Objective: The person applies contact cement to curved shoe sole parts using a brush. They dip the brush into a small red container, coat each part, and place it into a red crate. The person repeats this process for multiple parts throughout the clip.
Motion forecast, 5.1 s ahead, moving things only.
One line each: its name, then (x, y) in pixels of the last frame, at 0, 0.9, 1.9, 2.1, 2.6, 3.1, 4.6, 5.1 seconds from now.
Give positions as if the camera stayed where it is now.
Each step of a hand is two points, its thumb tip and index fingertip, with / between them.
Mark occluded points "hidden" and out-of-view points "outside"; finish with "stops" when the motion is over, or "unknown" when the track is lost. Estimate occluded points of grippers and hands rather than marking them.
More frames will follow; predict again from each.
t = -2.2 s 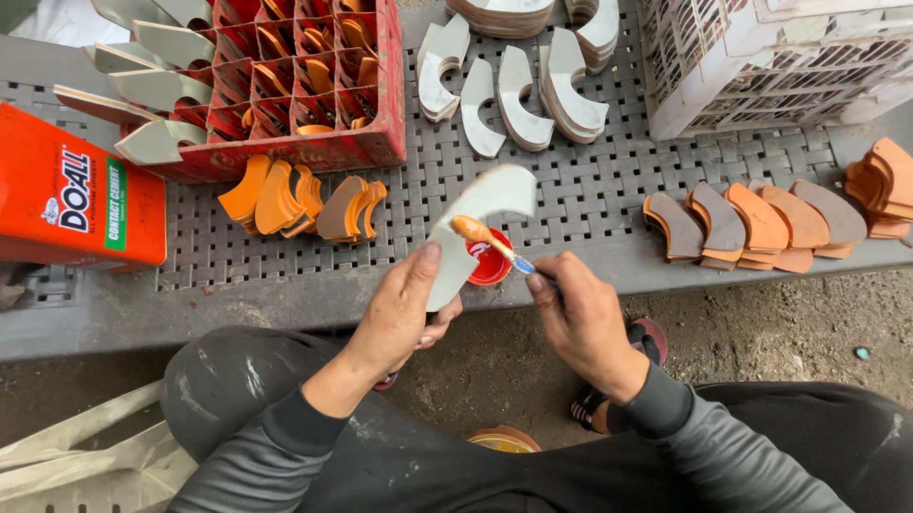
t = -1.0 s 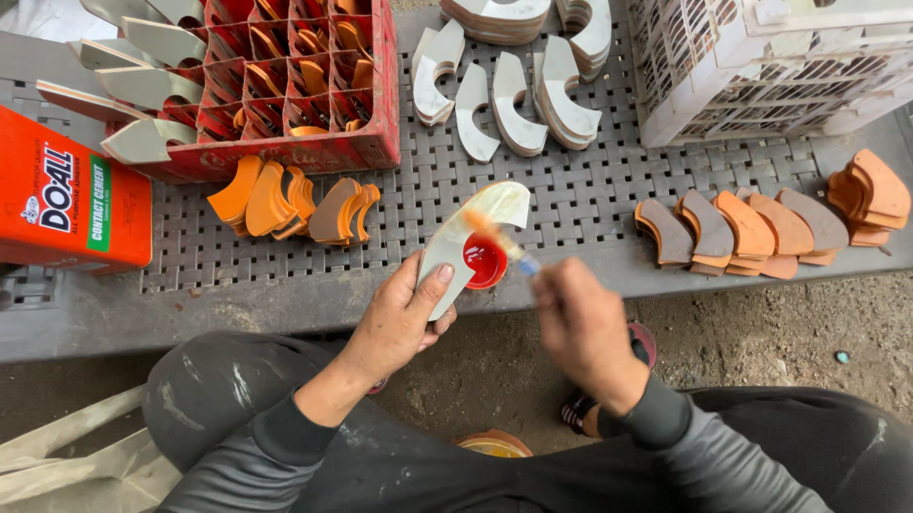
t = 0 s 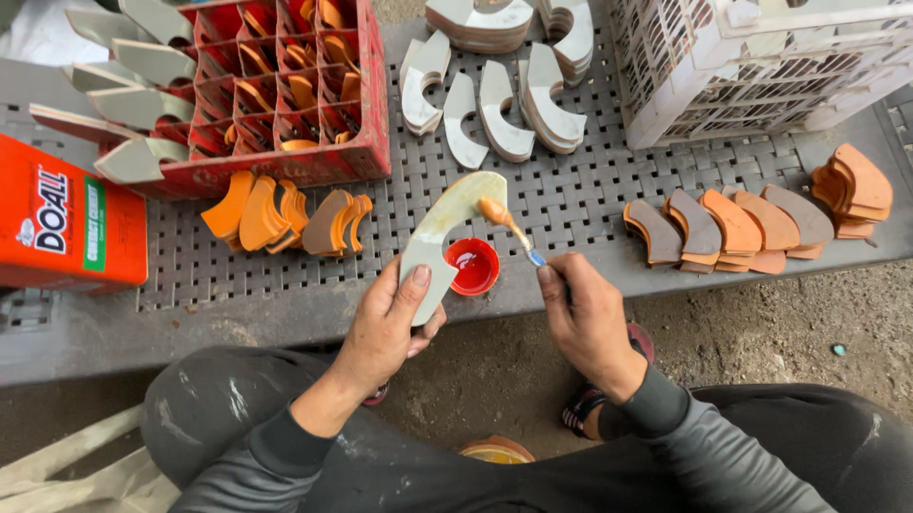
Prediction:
toothbrush with blue handle: (522, 239) (552, 226) (492, 261) (494, 266) (509, 254) (486, 261) (540, 213) (536, 217)
curved grey sole piece: (437, 225) (433, 229) (454, 239) (452, 239) (448, 237) (452, 235) (452, 227) (452, 223)
left hand: (420, 274)/(442, 266) (419, 274)/(443, 268) (438, 279)/(457, 268) (437, 281)/(456, 262) (435, 279)/(457, 264) (437, 280)/(457, 265) (436, 274)/(456, 273) (439, 271)/(454, 271)
right hand: (548, 268)/(558, 272) (562, 256)/(572, 262) (524, 280)/(525, 273) (525, 282)/(529, 274) (540, 271)/(543, 268) (520, 282)/(527, 281) (560, 250)/(569, 253) (556, 255)/(567, 255)

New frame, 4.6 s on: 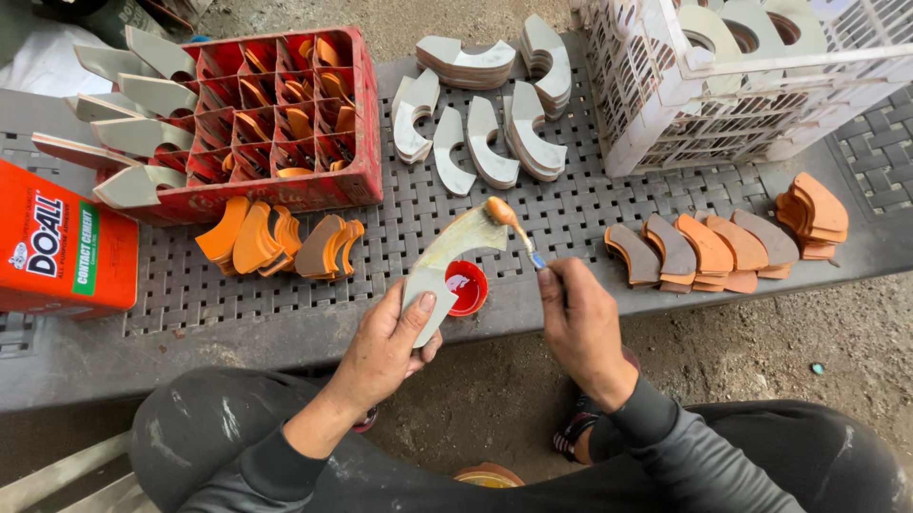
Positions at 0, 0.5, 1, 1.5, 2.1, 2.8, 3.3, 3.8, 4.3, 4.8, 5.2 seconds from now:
toothbrush with blue handle: (525, 239) (521, 244) (498, 269) (510, 255) (462, 288) (519, 263) (486, 281) (547, 238) (585, 223) (583, 211) (559, 215)
curved grey sole piece: (442, 252) (442, 250) (447, 239) (435, 253) (441, 255) (433, 253) (433, 258) (441, 252) (377, 229) (148, 16) (200, 34)
left hand: (427, 297)/(446, 296) (430, 295)/(445, 295) (436, 283)/(452, 290) (422, 296)/(442, 289) (427, 296)/(442, 300) (419, 293)/(441, 284) (423, 294)/(442, 291) (423, 292)/(445, 288) (370, 262)/(384, 249) (115, 33)/(93, 21) (177, 32)/(164, 19)
right hand: (545, 274)/(553, 277) (541, 279)/(551, 279) (538, 298)/(541, 294) (532, 283)/(540, 283) (492, 313)/(498, 309) (532, 292)/(541, 293) (510, 304)/(516, 301) (559, 269)/(565, 275) (592, 257)/(599, 264) (597, 251)/(608, 256) (574, 244)/(584, 245)

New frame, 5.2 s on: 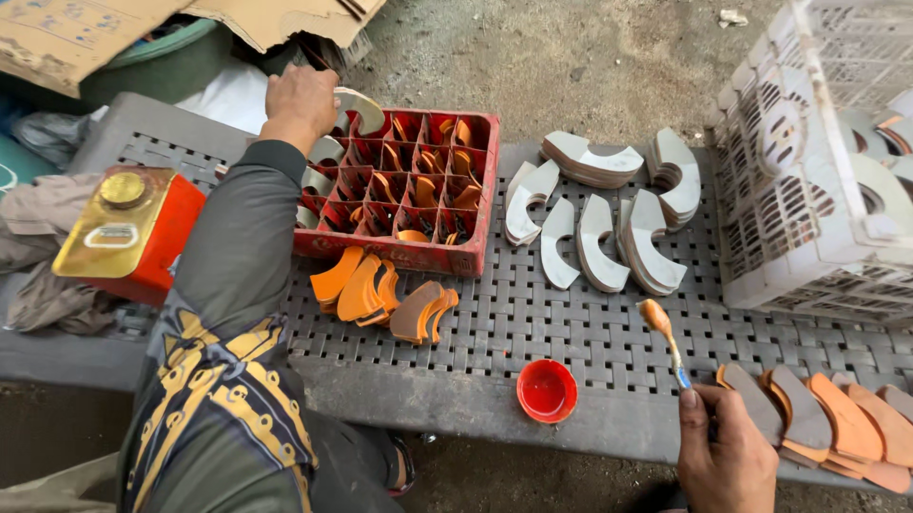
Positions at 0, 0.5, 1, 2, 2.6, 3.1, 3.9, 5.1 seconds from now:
toothbrush with blue handle: (673, 352) (641, 345) (642, 347) (734, 361) (813, 391) (838, 402) (844, 409) (704, 398)
curved grey sole piece: (354, 101) (364, 116) (371, 119) (359, 122) stops
curved grey sole piece: (521, 201) (521, 201) (521, 201) (521, 201) (521, 201) (541, 186) (539, 161) (543, 250)
left hand: (336, 98)/(328, 86) (347, 115)/(353, 107) (355, 108)/(358, 96) (523, 153)/(517, 150) (554, 217)/(539, 203) (530, 199)/(508, 177) (519, 178)/(507, 173) (531, 238)/(522, 222)
right hand: (687, 391)/(697, 392) (658, 384)/(669, 381) (659, 383)/(666, 382) (749, 411)/(756, 411) (825, 449)/(831, 448) (847, 463)/(856, 459) (856, 467)/(862, 465) (730, 439)/(730, 435)

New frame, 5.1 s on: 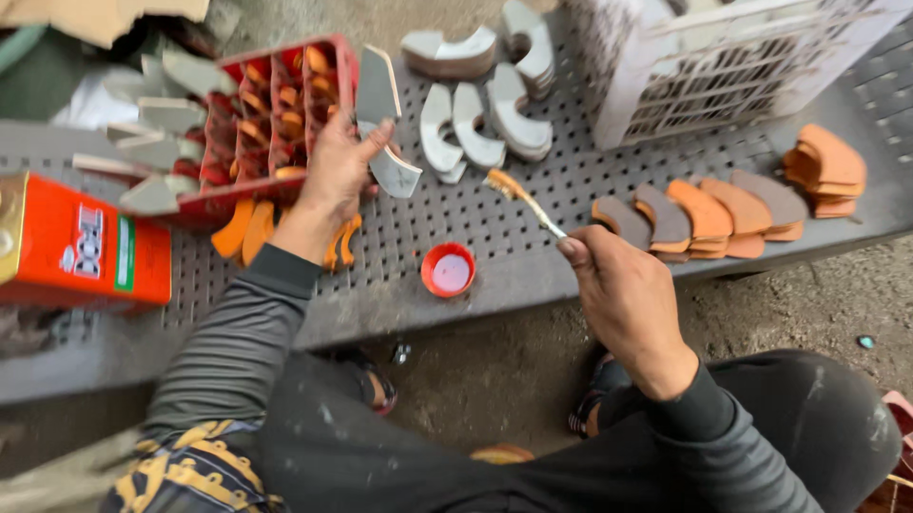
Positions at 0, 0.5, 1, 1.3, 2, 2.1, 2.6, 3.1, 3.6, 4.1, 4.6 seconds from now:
toothbrush with blue handle: (541, 215) (474, 272) (467, 280) (462, 280) (480, 278) (480, 278) (488, 277) (489, 276) (491, 275) (487, 276) (491, 267)
curved grey sole piece: (378, 128) (279, 216) (312, 216) (275, 225) (260, 219) (257, 219) (257, 212) (266, 213) (272, 210) (277, 206) (286, 195)
left hand: (386, 130)/(379, 119) (306, 188)/(313, 173) (342, 209)/(340, 204) (311, 206)/(325, 202) (293, 202)/(311, 201) (290, 202)/(307, 199) (286, 200)/(302, 195) (263, 191)/(293, 189) (274, 197)/(290, 191) (283, 206)/(291, 187) (274, 194)/(291, 182)
right hand: (565, 242)/(573, 242) (498, 296)/(512, 290) (488, 300)/(501, 294) (487, 295)/(499, 297) (497, 294)/(518, 287) (500, 292)/(519, 286) (515, 285)/(524, 278) (519, 288)/(522, 295) (514, 295)/(524, 295) (509, 300)/(522, 289) (518, 284)/(513, 289)

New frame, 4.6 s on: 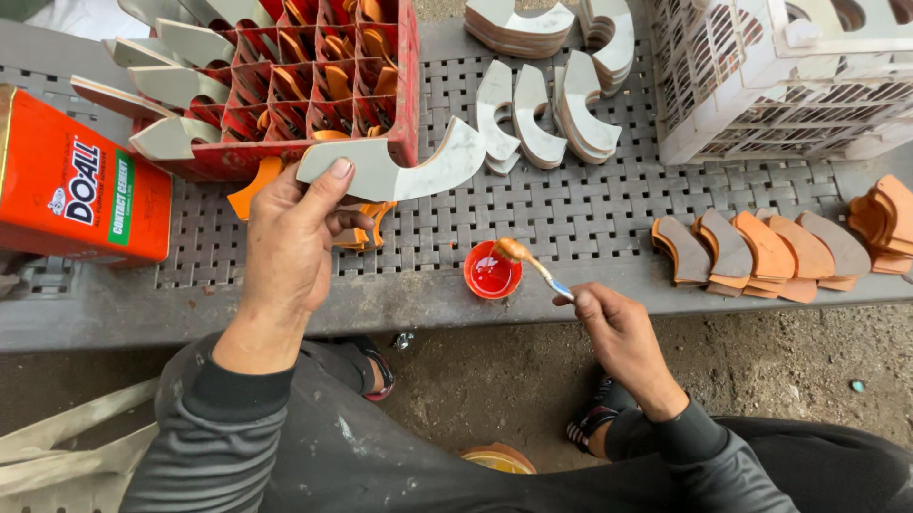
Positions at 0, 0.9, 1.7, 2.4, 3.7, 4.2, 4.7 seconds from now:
toothbrush with blue handle: (544, 272) (538, 285) (543, 268) (544, 266) (560, 236) (547, 240) (566, 234)
curved grey sole piece: (397, 178) (409, 183) (390, 168) (403, 176) (477, 226) (482, 247) (482, 248)
left hand: (341, 165)/(356, 153) (347, 171)/(377, 164) (352, 203)/(381, 195) (378, 207)/(388, 200) (433, 234)/(434, 260) (439, 245)/(440, 274) (440, 244)/(440, 276)
right hand: (574, 295)/(563, 297) (564, 304)/(574, 300) (560, 302)/(573, 293) (556, 298)/(568, 287) (586, 265)/(582, 269) (572, 262)/(580, 260) (580, 266)/(588, 269)

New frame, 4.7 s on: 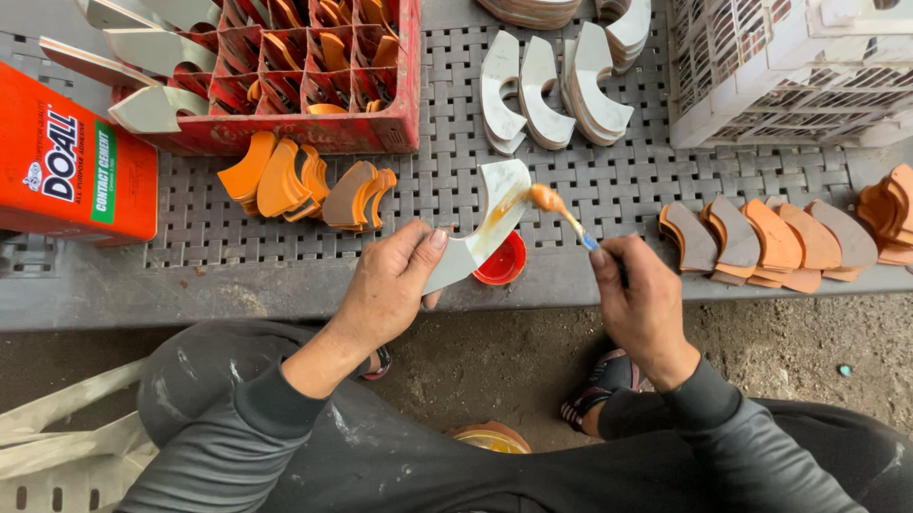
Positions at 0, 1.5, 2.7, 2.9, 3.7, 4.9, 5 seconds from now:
toothbrush with blue handle: (573, 224) (545, 264) (574, 220) (562, 239) (571, 241) (551, 259) (559, 246)
curved grey sole piece: (485, 238) (487, 242) (504, 260) (505, 260) (498, 254) (496, 257) (502, 261)
left hand: (441, 233)/(440, 266) (444, 236)/(443, 266) (459, 256)/(443, 278) (458, 256)/(442, 276) (449, 249)/(442, 273) (452, 247)/(443, 271) (455, 254)/(444, 275)
right hand: (586, 258)/(594, 261) (568, 289)/(572, 286) (597, 246)/(607, 247) (587, 256)/(599, 255) (593, 262)/(600, 262) (586, 275)/(596, 273) (586, 265)/(597, 265)

